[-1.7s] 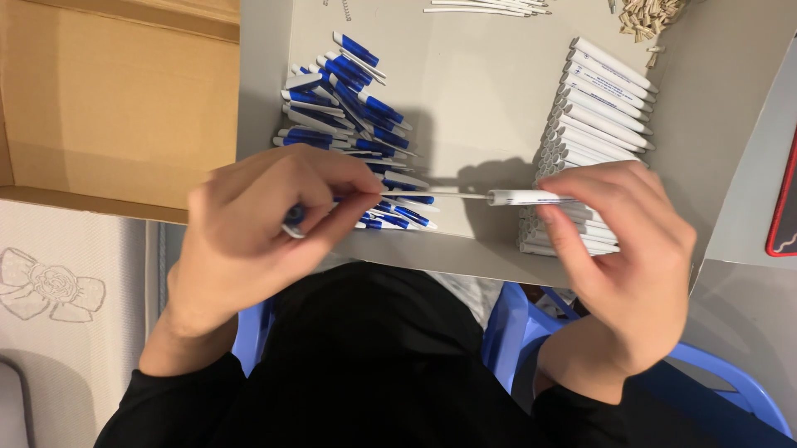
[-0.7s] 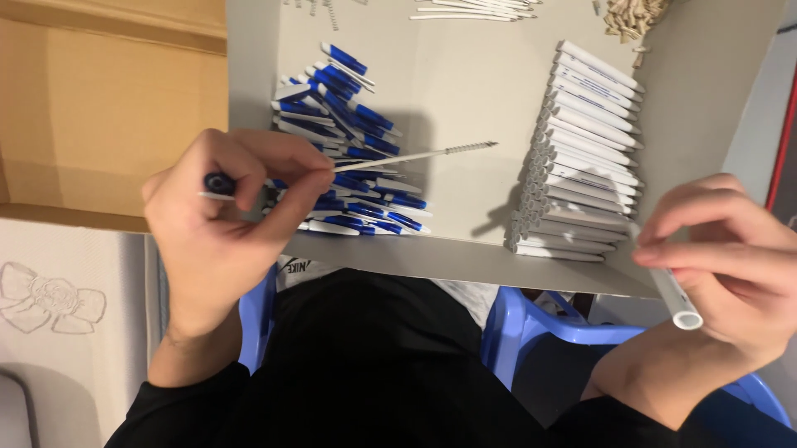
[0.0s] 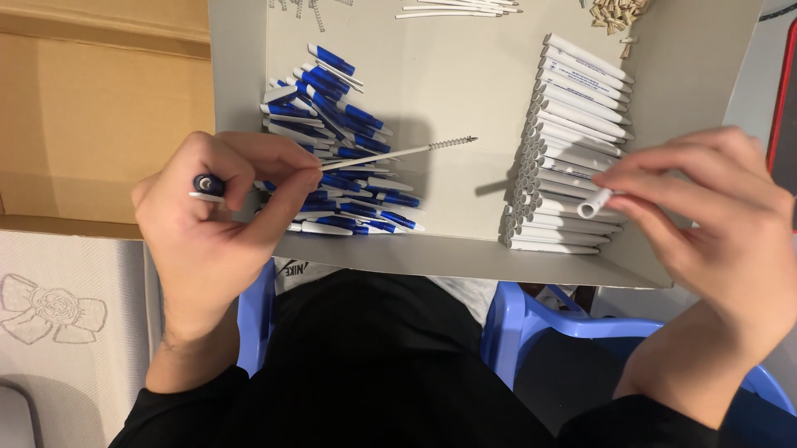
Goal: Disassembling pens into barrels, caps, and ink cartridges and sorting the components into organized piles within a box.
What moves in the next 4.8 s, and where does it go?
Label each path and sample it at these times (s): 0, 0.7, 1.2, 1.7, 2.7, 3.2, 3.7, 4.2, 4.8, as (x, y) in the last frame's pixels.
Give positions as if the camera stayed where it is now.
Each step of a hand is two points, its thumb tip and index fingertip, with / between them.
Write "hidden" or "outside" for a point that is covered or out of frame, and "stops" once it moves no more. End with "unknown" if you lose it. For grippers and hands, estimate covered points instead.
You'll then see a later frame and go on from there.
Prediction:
white pen barrel: (600, 199) (579, 173) hidden hidden hidden hidden hidden hidden hidden
blue pen cap with white clip: (208, 187) (213, 190) (222, 209) (229, 220) (240, 214) (226, 201) (270, 204) (312, 222) (390, 210)
thin white ink cartridge: (396, 154) (396, 156) (411, 181) (412, 196) (382, 190) (336, 174) hidden hidden hidden
small metal spring: (450, 143) (448, 146) (473, 180) hidden hidden hidden hidden hidden hidden
left hand: (309, 170)/(237, 213) (311, 171)/(240, 214) (323, 181)/(242, 232) (316, 183)/(247, 240) (313, 184)/(247, 232) (298, 164)/(241, 218) (285, 212)/(277, 183) (278, 203)/(315, 192) (396, 221)/(387, 196)
right hand: (603, 199)/(600, 187) (596, 176)/(597, 163) (568, 176)/(572, 165) (489, 203)/(493, 203) unknown

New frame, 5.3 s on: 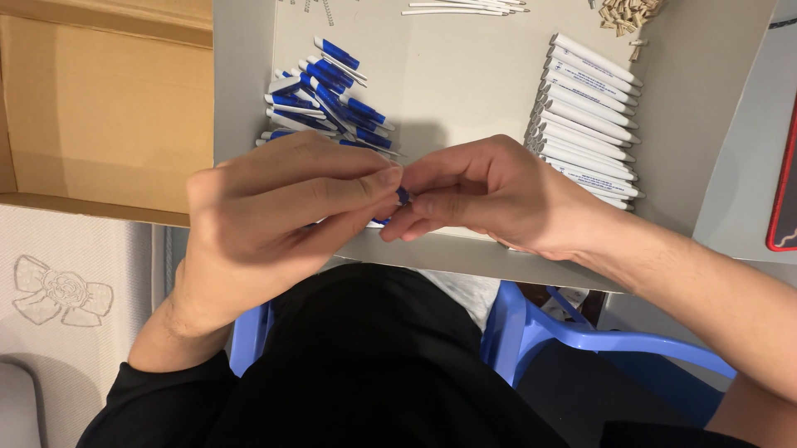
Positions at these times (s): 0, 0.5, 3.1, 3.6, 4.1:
blue pen cap with white clip: (402, 197) (369, 179) hidden hidden hidden
left hand: (390, 186)/(388, 187) (369, 182)/(349, 167) unknown
right hand: (414, 209)/(378, 199) (413, 189)/(381, 175) (544, 204)/(535, 211) (547, 201)/(536, 209) (555, 199)/(545, 204)

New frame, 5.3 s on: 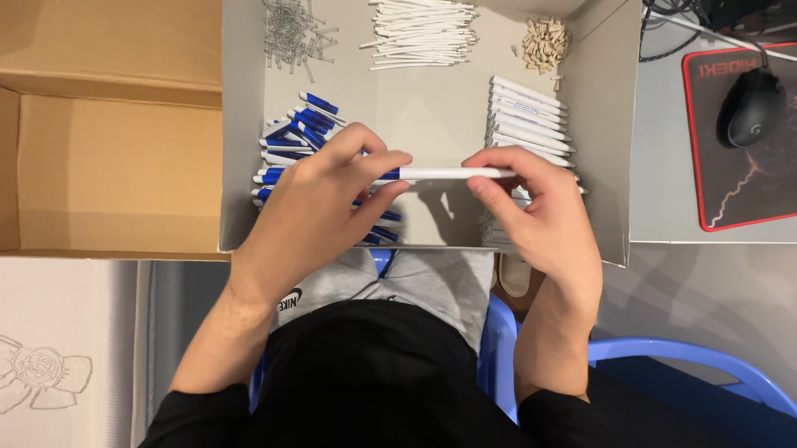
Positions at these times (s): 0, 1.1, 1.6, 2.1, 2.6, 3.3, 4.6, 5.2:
left hand: (397, 185)/(403, 166) (385, 178)/(385, 154) (385, 181)/(386, 175) (379, 170)/(387, 166) (385, 176)/(390, 166) (385, 176)/(388, 172) stops
right hand: (472, 178)/(465, 170) (475, 166)/(470, 181) (475, 173)/(471, 181) (489, 160)/(488, 198) (490, 164)/(490, 194) (498, 155)/(499, 204) (492, 153)/(488, 207) (492, 156)/(482, 198)

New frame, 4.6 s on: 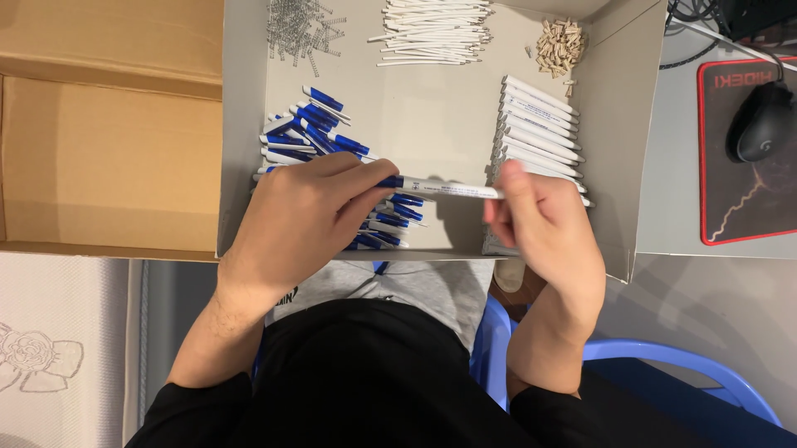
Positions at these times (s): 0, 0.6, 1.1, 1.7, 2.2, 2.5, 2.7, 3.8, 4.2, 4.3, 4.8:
white pen barrel: (457, 189) (459, 189) (462, 185) (474, 179) (475, 179) (464, 189) (458, 195) (462, 189) (462, 191) (462, 189) (503, 164)
blue pen cap with white clip: (390, 182) (392, 182) (392, 182) (384, 174) (355, 165) (370, 182) (374, 191) (190, 178) (192, 169) (190, 168) (207, 166)
thin white ink cartridge: hidden hidden hidden hidden hidden (406, 188) (399, 195) (349, 168) (342, 158) (338, 156) (332, 143)
left hand: (387, 185)/(390, 182) (388, 186)/(390, 184) (389, 188)/(390, 182) (379, 178)/(386, 166) (363, 173)/(370, 163) (395, 201)/(383, 177) (397, 206)/(388, 187) (278, 174)/(226, 193) (275, 170)/(227, 187) (273, 169)/(226, 186) (275, 169)/(241, 182)
right hand: (504, 166)/(496, 219) (504, 169)/(490, 210) (485, 189)/(477, 169) (488, 184)/(479, 179) (485, 186)/(479, 179) (477, 195)/(469, 187) (471, 201)/(463, 192) (468, 200)/(458, 196) (467, 204)/(458, 198) (471, 204)/(462, 195) (505, 177)/(498, 155)

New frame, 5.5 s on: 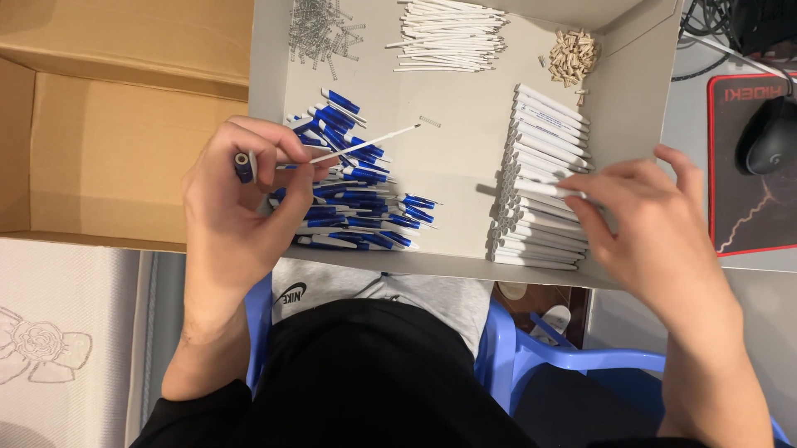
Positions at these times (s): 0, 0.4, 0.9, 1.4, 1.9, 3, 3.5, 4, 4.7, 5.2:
blue pen cap with white clip: (244, 167) (244, 169) (239, 171) (236, 175) (227, 174) (254, 181) (279, 181) (271, 176) (386, 198) (407, 199)
thin white ink cartridge: (361, 144) (361, 149) (360, 146) (350, 142) (343, 134) (363, 163) hidden hidden hidden hidden
left hand: (305, 167)/(281, 173) (304, 168)/(278, 177) (298, 164)/(271, 180) (291, 160)/(261, 187) (278, 158)/(256, 184) (308, 164)/(278, 193) (325, 179)/(294, 188) (325, 183)/(291, 171) (389, 213)/(382, 184) (400, 198)/(414, 186)
right hand: (571, 202)/(563, 185) (575, 215)/(572, 205) (502, 159)/(511, 162) (424, 147)/(438, 158) (398, 34)/(392, 38) (402, 164)/(388, 164) unknown

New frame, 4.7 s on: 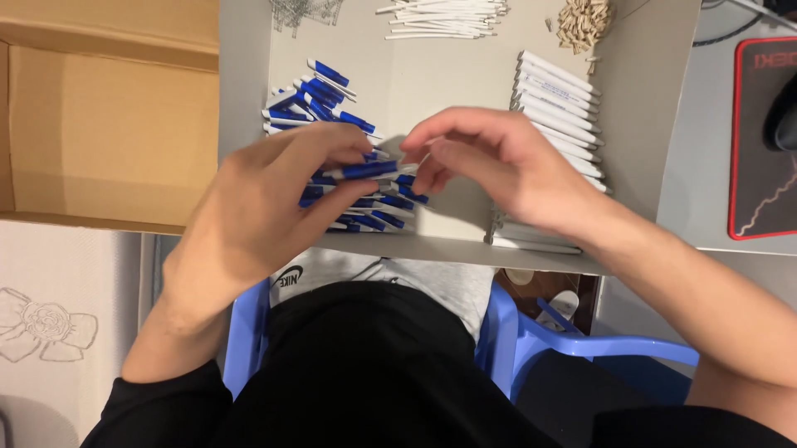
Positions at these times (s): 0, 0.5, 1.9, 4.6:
blue pen cap with white clip: (367, 169) (393, 170) (335, 154) hidden
left hand: (372, 186)/(362, 153) (383, 169)/(398, 156) (321, 156)/(328, 148) unknown
right hand: (433, 147)/(402, 155) (407, 184)/(380, 180) (409, 180)/(390, 185) (486, 181)/(480, 177)

